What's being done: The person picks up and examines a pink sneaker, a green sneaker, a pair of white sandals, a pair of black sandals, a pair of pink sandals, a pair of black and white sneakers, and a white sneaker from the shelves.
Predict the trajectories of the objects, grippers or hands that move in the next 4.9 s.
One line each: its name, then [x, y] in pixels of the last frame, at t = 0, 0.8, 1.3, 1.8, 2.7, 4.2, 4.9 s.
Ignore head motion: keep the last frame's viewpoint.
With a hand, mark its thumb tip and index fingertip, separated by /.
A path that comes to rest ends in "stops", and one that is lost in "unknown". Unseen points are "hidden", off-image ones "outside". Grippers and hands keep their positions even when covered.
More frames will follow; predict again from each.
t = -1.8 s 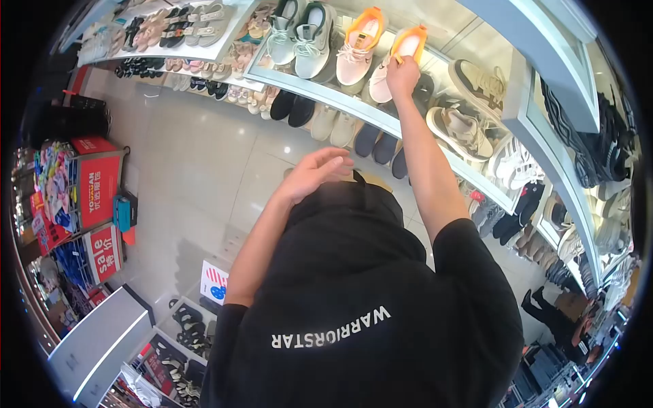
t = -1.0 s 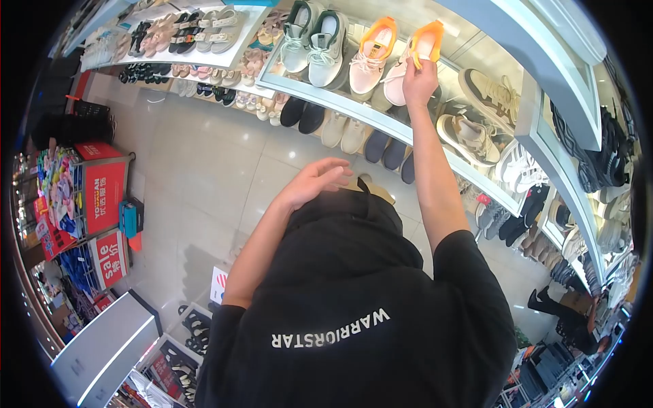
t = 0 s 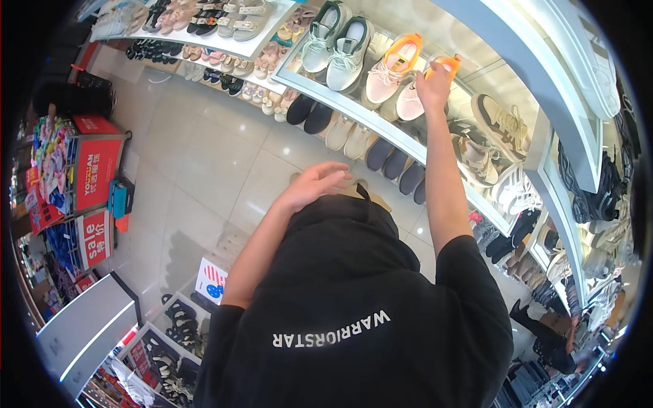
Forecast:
pink sneaker with orange collar: [391, 70] [389, 74] [338, 139] [305, 118] [219, 149] [267, 139] [277, 148]
left hand: [342, 172]/[347, 168] [325, 171]/[334, 166] [299, 138]/[338, 140] [271, 185]/[254, 126] [213, 163]/[267, 157] [228, 172]/[257, 147] [236, 171]/[268, 154]
right hand: [418, 71]/[431, 64] [400, 60]/[408, 58] [372, 139]/[372, 131] [338, 147]/[334, 136] [180, 239]/[146, 224] [278, 157]/[287, 127] [293, 144]/[296, 116]

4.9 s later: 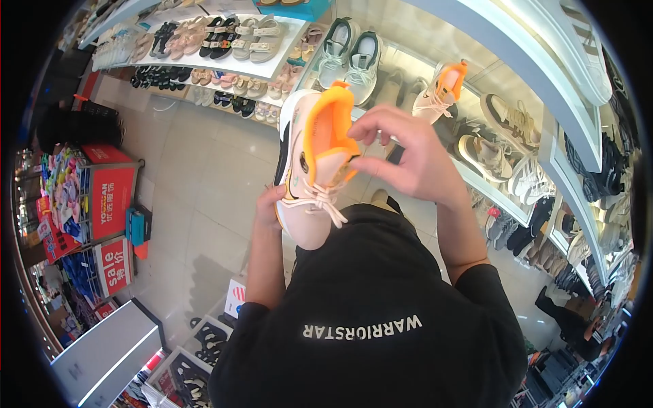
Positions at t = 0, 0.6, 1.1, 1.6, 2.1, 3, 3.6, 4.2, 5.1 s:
pink sneaker with orange collar: [314, 165] [311, 153] [309, 165] [328, 175] [329, 177] [316, 163] [307, 167] [390, 146] [408, 83]
left hand: [283, 189]/[310, 171] [285, 188]/[298, 161] [275, 179]/[326, 165] [293, 187]/[317, 179] [302, 174]/[350, 170] [289, 195]/[289, 162] [275, 182]/[286, 165] [317, 188]/[329, 162] [308, 142]/[318, 131]
right hand: [358, 160]/[358, 135] [321, 175]/[329, 149] [334, 163]/[324, 137] [369, 190]/[346, 164] [351, 137]/[340, 125] [317, 200]/[311, 165] [302, 182]/[302, 174] [389, 135]/[390, 140] [397, 67]/[405, 71]

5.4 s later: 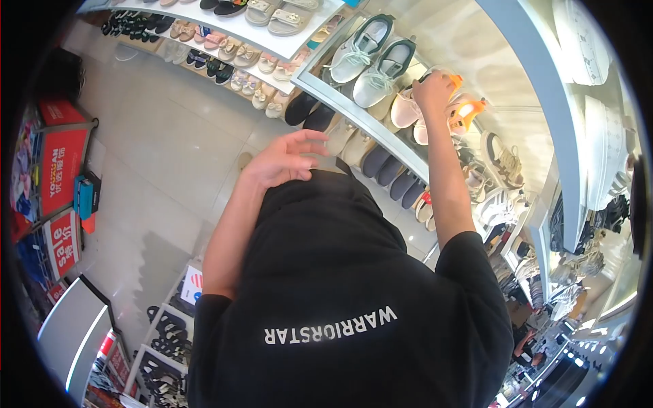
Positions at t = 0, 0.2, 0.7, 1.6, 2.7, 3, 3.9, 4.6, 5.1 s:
pale green sneaker with dark green collar: [384, 73] [384, 73] [381, 74] [248, 114] [110, 137] [114, 133] [123, 140] [118, 160] [125, 146]
left hand: [310, 152]/[321, 136] [257, 185]/[301, 143] [154, 161]/[189, 134] [199, 110]/[238, 113] [98, 155]/[131, 110] [101, 150]/[134, 108] [96, 169]/[114, 112] [83, 174]/[104, 126] [93, 178]/[110, 120]
right hand: [417, 84]/[436, 76] [378, 70]/[392, 57] [377, 69]/[393, 67] [233, 150]/[247, 153] [104, 206]/[92, 156] [109, 203]/[100, 149] [118, 198]/[130, 174] [118, 214]/[117, 185] [125, 208]/[135, 191]

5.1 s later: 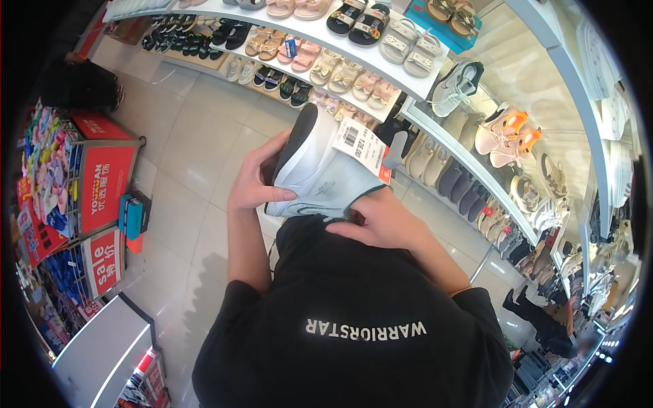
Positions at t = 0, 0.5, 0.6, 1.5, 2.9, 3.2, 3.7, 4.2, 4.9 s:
pale green sneaker with dark green collar: [326, 166] [299, 135] [286, 136] [281, 135] [302, 127] [299, 126] [297, 126] [282, 135] [305, 144]
left hand: [295, 199]/[298, 132] [275, 131]/[295, 121] [249, 129]/[286, 109] [239, 141]/[274, 113] [286, 144]/[292, 120] [287, 146]/[293, 118] [291, 153]/[290, 119] [295, 185]/[279, 130] [306, 212]/[301, 137]
right hand: [338, 233]/[339, 215] [362, 192]/[369, 132] [354, 201]/[360, 141] [342, 219]/[341, 160] [367, 169]/[359, 147] [354, 179]/[361, 143] [347, 190]/[359, 145] [341, 209]/[350, 151] [346, 227]/[351, 158]

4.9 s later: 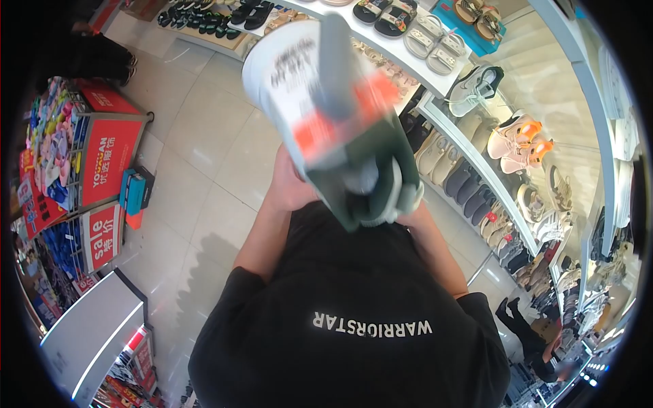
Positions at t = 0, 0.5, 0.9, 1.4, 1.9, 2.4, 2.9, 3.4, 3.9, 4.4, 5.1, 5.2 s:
pale green sneaker with dark green collar: [332, 122] [352, 103] [438, 147] [484, 170] [504, 166] [505, 169] [512, 168] [516, 129] [506, 115] stops
left hand: [329, 192]/[327, 116] [365, 144]/[346, 102] [421, 175]/[423, 131] [469, 190]/[474, 152] [487, 182]/[486, 148] [496, 184]/[487, 150] [499, 189]/[495, 151] [498, 172]/[493, 143] [472, 179]/[464, 159] [460, 182]/[452, 165] [455, 181]/[447, 167] [454, 179]/[446, 166]
right hand: [366, 212]/[377, 142] [381, 177]/[399, 139] [430, 170]/[447, 153] [481, 180]/[488, 176] [511, 173]/[508, 162] [508, 173]/[505, 164] [516, 168]/[513, 167] [514, 125]/[513, 124] [502, 110]/[503, 108] [501, 110]/[501, 105] [508, 97]/[506, 92] [500, 94]/[499, 85]

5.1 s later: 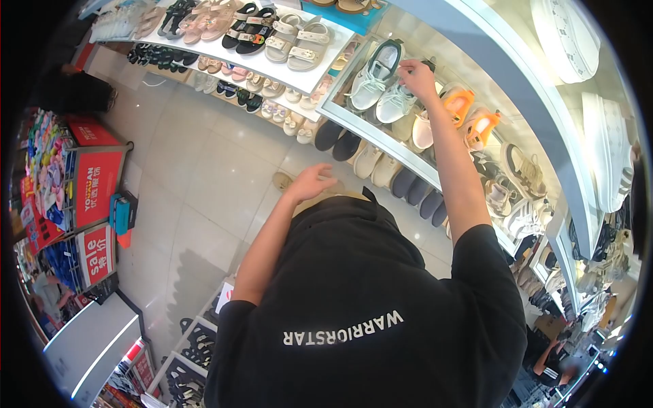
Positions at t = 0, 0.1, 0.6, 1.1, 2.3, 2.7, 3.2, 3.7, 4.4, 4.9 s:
left hand: [334, 181]/[331, 167] [332, 180]/[329, 166] [319, 179]/[315, 166] [318, 171]/[315, 159] [374, 75]/[376, 81] [371, 71]/[379, 87] [375, 76]/[380, 90] [370, 71]/[379, 91] [375, 75]/[380, 92] [378, 77]/[379, 89]
right hand: [400, 69]/[401, 63] [387, 68]/[390, 59] [371, 74]/[375, 67] [381, 87]/[390, 83] [388, 87]/[391, 89] [376, 96]/[374, 99] [361, 98]/[360, 102] [371, 96]/[369, 98] [370, 94]/[367, 97] [365, 99]/[361, 101]

